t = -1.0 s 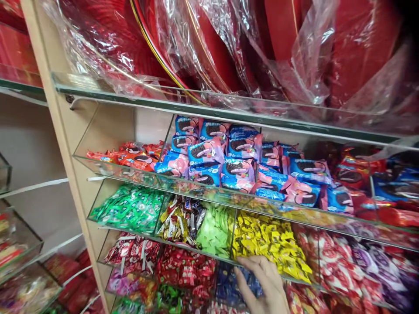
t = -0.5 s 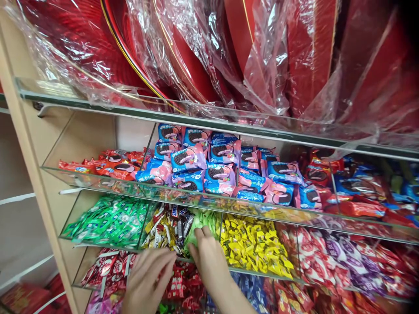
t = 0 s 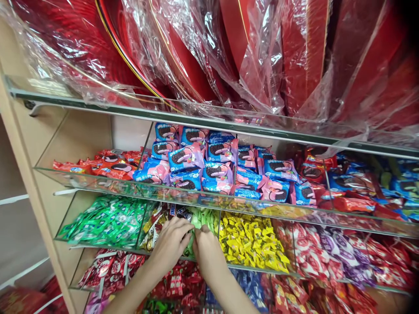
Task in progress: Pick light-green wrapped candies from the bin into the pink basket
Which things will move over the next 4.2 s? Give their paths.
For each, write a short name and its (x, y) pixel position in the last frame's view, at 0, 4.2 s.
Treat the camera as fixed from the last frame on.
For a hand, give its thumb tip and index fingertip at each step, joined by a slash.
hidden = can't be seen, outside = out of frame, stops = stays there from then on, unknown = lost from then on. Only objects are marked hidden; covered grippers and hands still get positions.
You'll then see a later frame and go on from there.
left hand: (190, 233)/(198, 229) (178, 303)/(182, 297)
right hand: (198, 237)/(193, 237) outside/(238, 299)

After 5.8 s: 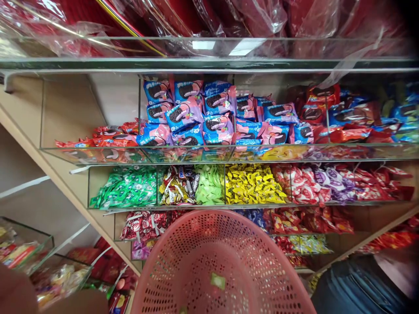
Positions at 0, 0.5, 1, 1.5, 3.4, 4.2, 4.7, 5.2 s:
pink perforated plastic basket: hidden (215, 264) (215, 264) (215, 264) outside (204, 282) (208, 281) (209, 286)

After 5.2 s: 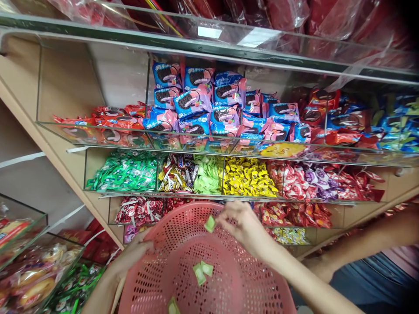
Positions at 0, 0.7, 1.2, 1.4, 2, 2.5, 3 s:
pink perforated plastic basket: (204, 264) (205, 259) (206, 255) (206, 253) (208, 250) (213, 262) (206, 296)
light-green wrapped candy: (210, 224) (214, 256) stops
right hand: (217, 220)/(219, 228) (218, 194)/(218, 194) (216, 190)/(217, 191) (217, 191)/(217, 191) (217, 189)/(217, 189) (251, 202)/(247, 205) (293, 312)/(302, 283)

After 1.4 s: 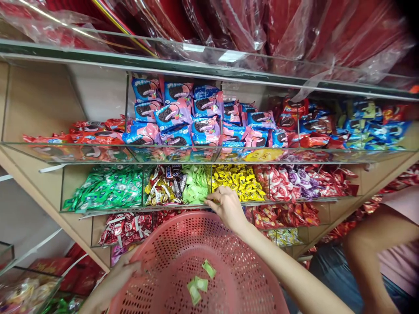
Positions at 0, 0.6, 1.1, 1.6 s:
pink perforated plastic basket: (198, 270) (199, 266) (203, 278) outside
left hand: (139, 268)/(155, 251) (139, 267)/(154, 252) (141, 272)/(150, 257) (134, 293)/(143, 278)
right hand: (206, 201)/(207, 201) (206, 199)/(206, 199) (239, 209)/(236, 213) outside/(297, 289)

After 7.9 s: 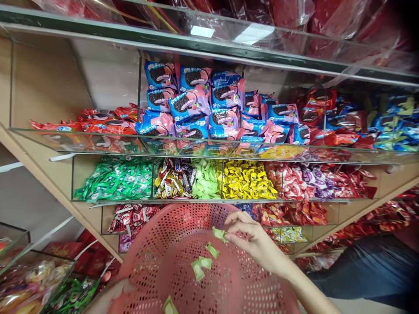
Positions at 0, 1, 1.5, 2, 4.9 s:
light-green wrapped candy: (219, 234) (220, 276) stops
right hand: (228, 236)/(227, 242) (212, 178)/(209, 179) unknown

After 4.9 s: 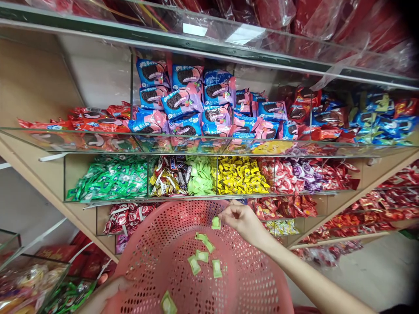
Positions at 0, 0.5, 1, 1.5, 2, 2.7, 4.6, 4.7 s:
light-green wrapped candy: (216, 223) (214, 229) (214, 228) (214, 228) (211, 238) stops
right hand: (221, 214)/(225, 224) (218, 221)/(221, 229) (218, 220)/(221, 228) (215, 220)/(220, 228) (201, 178)/(199, 178) (199, 168)/(198, 171) stops

